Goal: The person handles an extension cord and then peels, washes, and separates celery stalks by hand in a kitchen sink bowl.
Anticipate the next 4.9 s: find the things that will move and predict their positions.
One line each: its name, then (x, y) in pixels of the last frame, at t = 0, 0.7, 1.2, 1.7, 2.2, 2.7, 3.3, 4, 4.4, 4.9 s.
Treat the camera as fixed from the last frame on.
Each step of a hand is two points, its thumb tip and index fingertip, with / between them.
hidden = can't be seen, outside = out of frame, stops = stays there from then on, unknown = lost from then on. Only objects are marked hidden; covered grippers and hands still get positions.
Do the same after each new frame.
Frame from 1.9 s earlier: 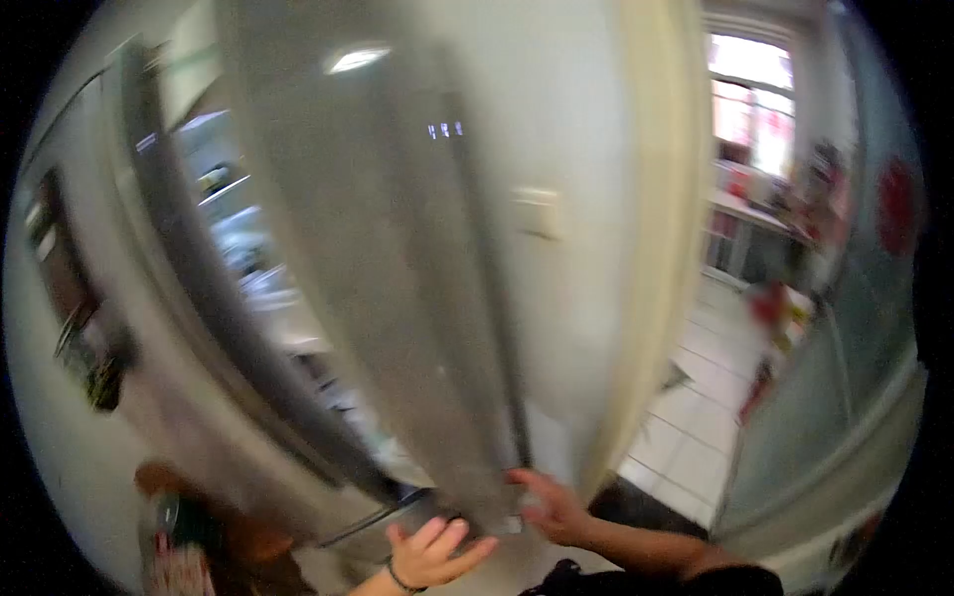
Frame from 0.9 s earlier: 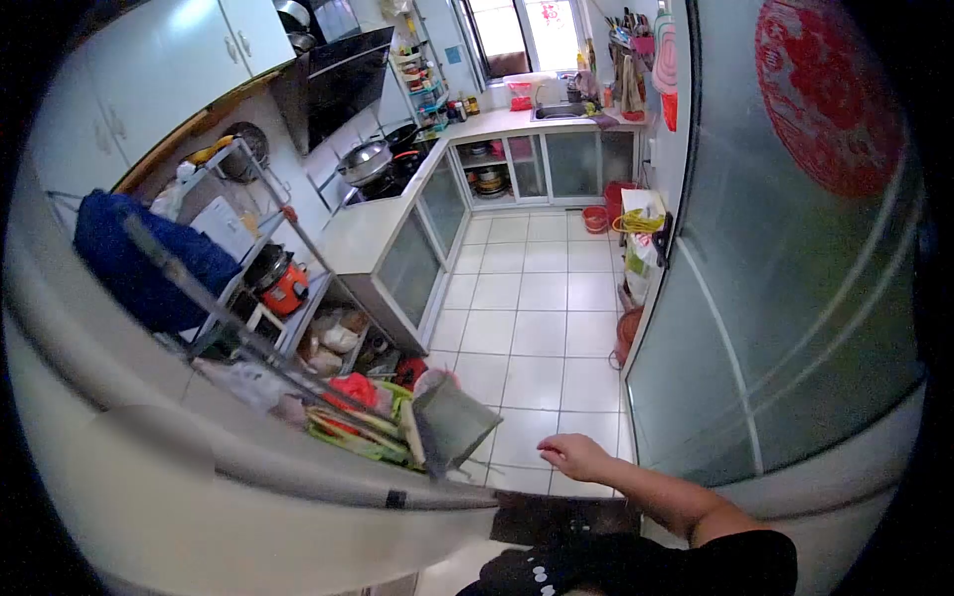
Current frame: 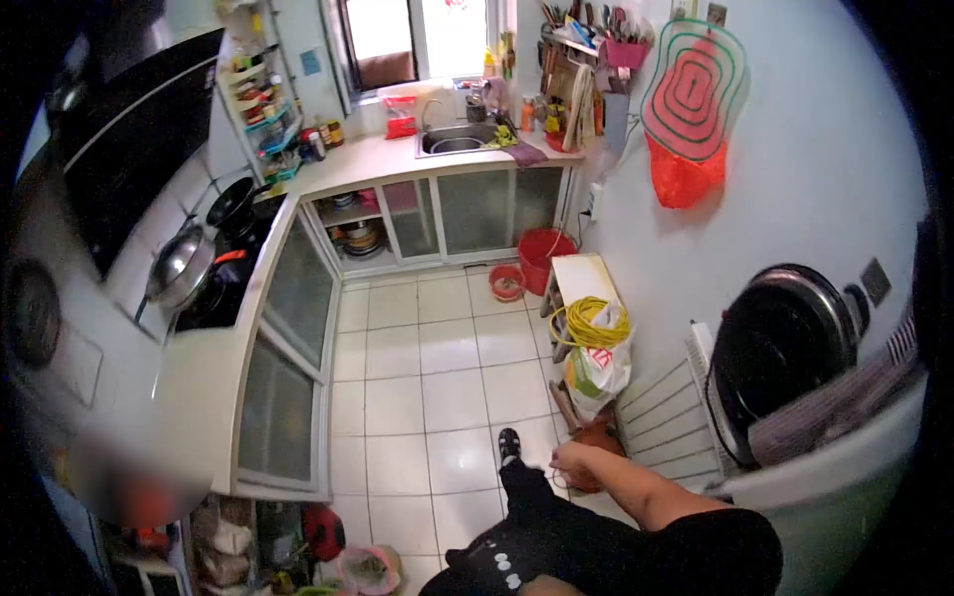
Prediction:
coiled yellow extension cord: (593, 322) (593, 322) (593, 322) (593, 322) (593, 322) (593, 322) (575, 310) (579, 304) (615, 265) (651, 270)
left hand: (384, 537)/(378, 534) (373, 275)/(371, 282) (430, 219)/(428, 224) unknown
right hand: (550, 466)/(558, 462) (522, 294)/(529, 300) (595, 258)/(595, 270) unknown

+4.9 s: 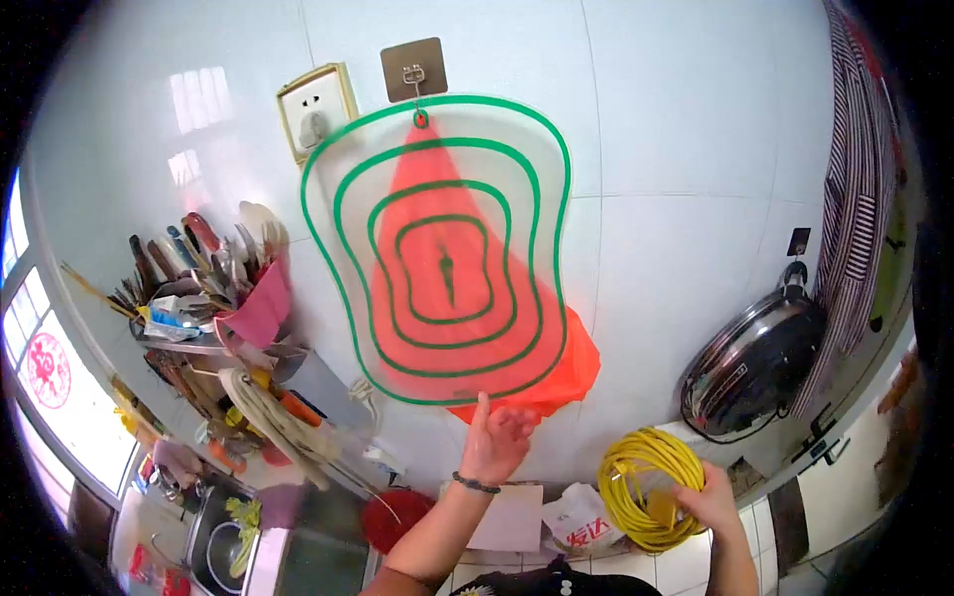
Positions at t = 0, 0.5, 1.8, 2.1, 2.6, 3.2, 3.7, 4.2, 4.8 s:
coiled yellow extension cord: (651, 487) (658, 487) (629, 439) (580, 379) (623, 288) (531, 395) (535, 402) (567, 379) (538, 381)
translucent cutting mat with green rings: (444, 261) (439, 288) (425, 288) (423, 285) (456, 283) (354, 286) (381, 280) (395, 286) (398, 283)
red plastic bag: (499, 335) (479, 335) (485, 351) (488, 332) (468, 315) (457, 395) (488, 414) (519, 411) (494, 439)
left hand: (480, 394)/(511, 398) (452, 444)/(460, 434) (448, 402)/(446, 388) (444, 404)/(441, 390) (498, 390)/(499, 376) (467, 471)/(475, 467) (506, 455)/(515, 450) (539, 438)/(537, 431) (539, 443)/(541, 436)
right hand: (676, 486)/(680, 473) (689, 489)/(692, 472) (660, 354)/(645, 332) (560, 282)/(556, 277) (577, 186)/(583, 189) (478, 323)/(468, 324) (432, 358)/(427, 337) (544, 347)/(504, 313) (546, 366)/(527, 343)

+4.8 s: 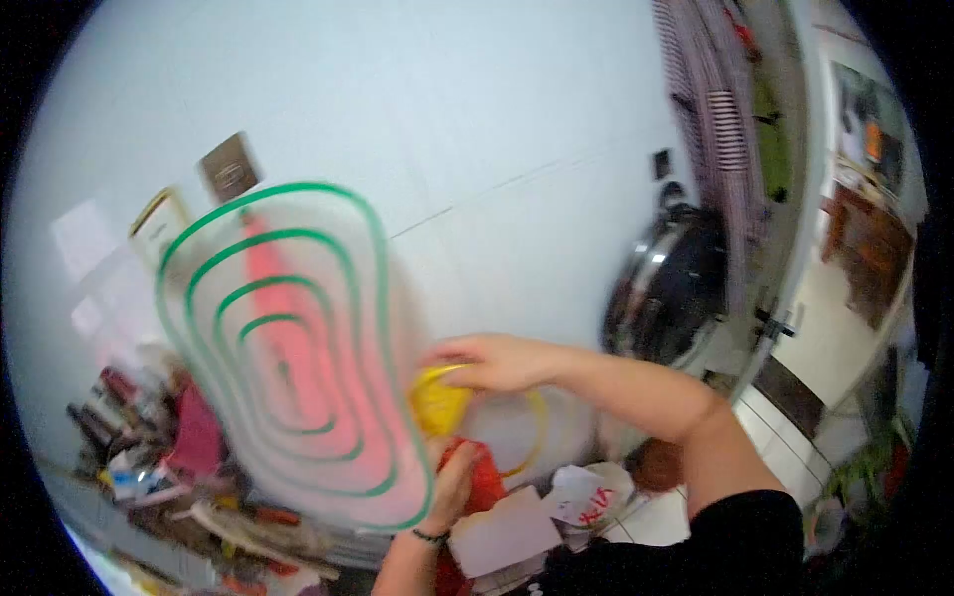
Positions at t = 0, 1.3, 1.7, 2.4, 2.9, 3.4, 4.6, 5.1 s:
translucent cutting mat with green rings: (291, 365) (329, 347) (329, 347) (329, 347) hidden hidden hidden hidden
red plastic bag: (455, 469) (479, 343) (463, 374) (463, 374) (463, 374) (463, 374) (463, 374) hidden
left hand: (476, 456)/(474, 450) (543, 528)/(539, 501) outside unknown
right hand: (444, 387)/(421, 373) (560, 254)/(551, 239) (545, 433)/(534, 413) outside outside outside unknown

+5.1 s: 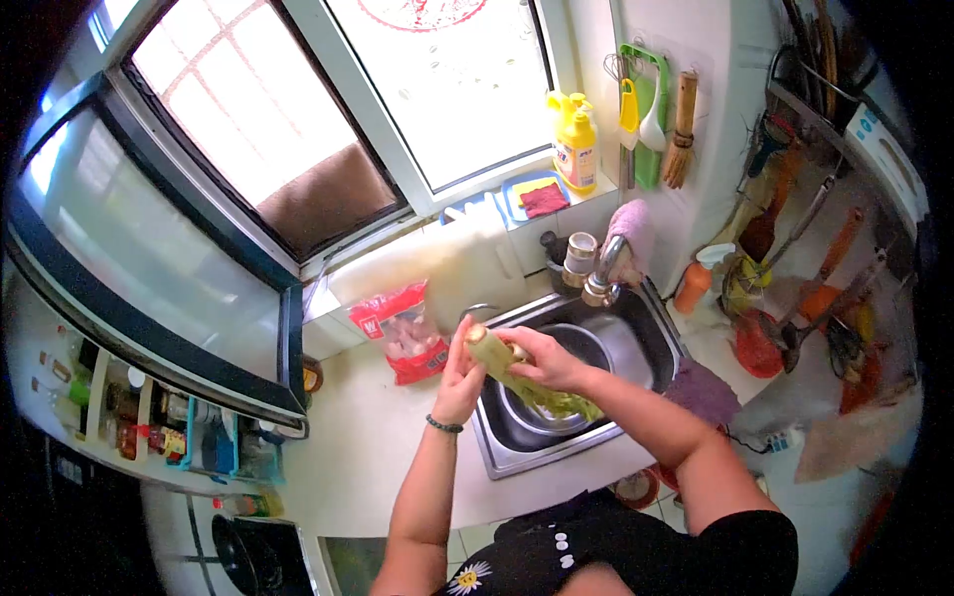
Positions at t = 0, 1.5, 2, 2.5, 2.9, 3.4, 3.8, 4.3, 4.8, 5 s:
celery bunch: (522, 378) (503, 392) (497, 412) (499, 396) (498, 395) (487, 403) (483, 402) (479, 394) (487, 377) (492, 372)
leafy celery stalks: hidden hidden (586, 340) (547, 396) (555, 397) (555, 402) (546, 390) (542, 387) (551, 388) (555, 351)
left hand: (494, 369)/(482, 328) (493, 368)/(474, 341) (496, 385)/(491, 362) (477, 362)/(466, 328) (485, 363)/(474, 335) (489, 376)/(480, 340) (479, 362)/(482, 326) (428, 340)/(447, 328) (486, 340)/(463, 325) (500, 342)/(478, 333)
right hand: (511, 370)/(498, 338) (503, 368)/(479, 351) (513, 353)/(503, 348) (492, 371)/(492, 341) (494, 373)/(486, 343) (513, 359)/(494, 345) (503, 348)/(494, 350) (508, 336)/(506, 340) (486, 351)/(489, 334) (490, 344)/(486, 327)

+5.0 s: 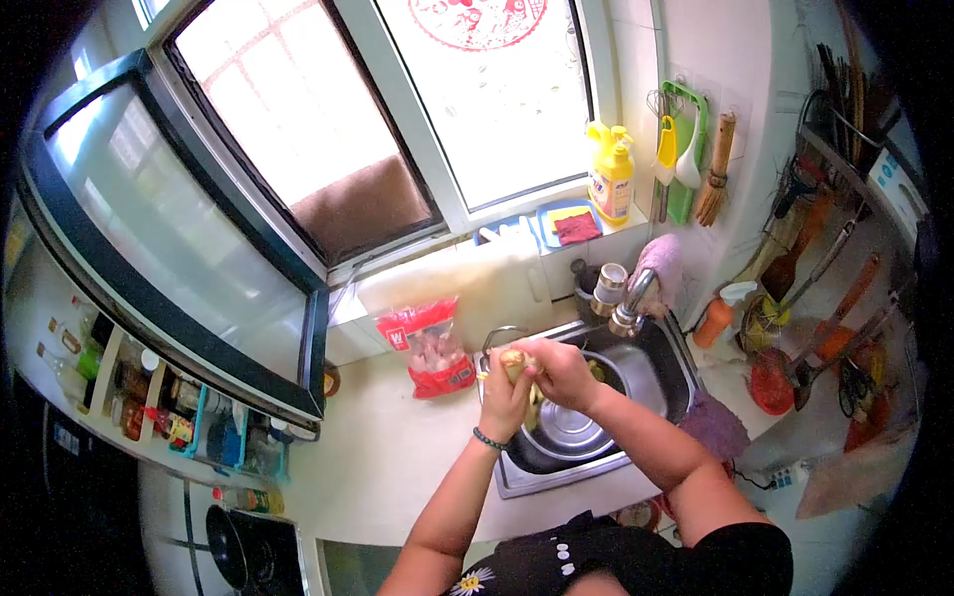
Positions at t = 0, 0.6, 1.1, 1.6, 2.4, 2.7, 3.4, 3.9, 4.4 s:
celery bunch: (523, 392) (477, 423) (460, 424) (532, 406) (524, 411) (524, 400) (521, 435) (517, 427) (549, 408)
leafy celery stalks: (584, 375) (590, 388) (594, 400) stops
single celery stalk: hidden hidden hidden hidden hidden hidden (584, 355) (598, 369) hidden
left hand: (534, 364)/(512, 353) (414, 400)/(440, 389) (387, 376)/(408, 361) (499, 356)/(500, 349) (441, 356)/(460, 360) (462, 364)/(474, 362) (497, 395)/(505, 378) (459, 373)/(472, 385) (483, 370)/(496, 378)
right hand: (524, 365)/(521, 348) (559, 371)/(547, 366) (531, 404)/(515, 375) (514, 379)/(513, 364) (549, 359)/(543, 337) (512, 389)/(512, 375) (507, 388)/(506, 379) (551, 358)/(545, 351) (585, 381)/(579, 392)

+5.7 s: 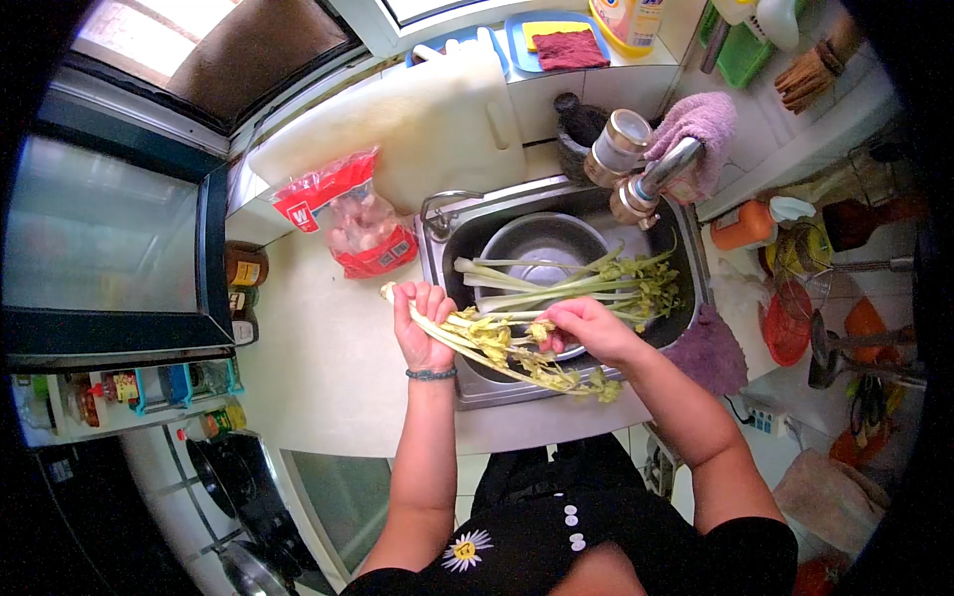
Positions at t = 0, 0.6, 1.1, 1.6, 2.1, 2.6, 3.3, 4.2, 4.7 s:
celery bunch: (489, 343) (482, 344) (480, 319) (504, 322) (473, 297) (511, 305) (472, 292) (509, 299) (498, 326)
left hand: (391, 287)/(409, 299) (386, 288)/(405, 298) (422, 290)/(443, 272) (482, 246)/(468, 229) (484, 267)/(485, 246) (498, 268)/(490, 241) (500, 266)/(494, 249) (518, 260)/(507, 252) (505, 288)/(526, 263)
right hand: (549, 311)/(535, 326) (578, 282)/(578, 293) (470, 316)/(471, 293) (498, 261)/(479, 228) (532, 245)/(532, 238) (500, 285)/(487, 246) (515, 264)/(496, 232) (528, 248)/(526, 221) (502, 268)/(498, 253)

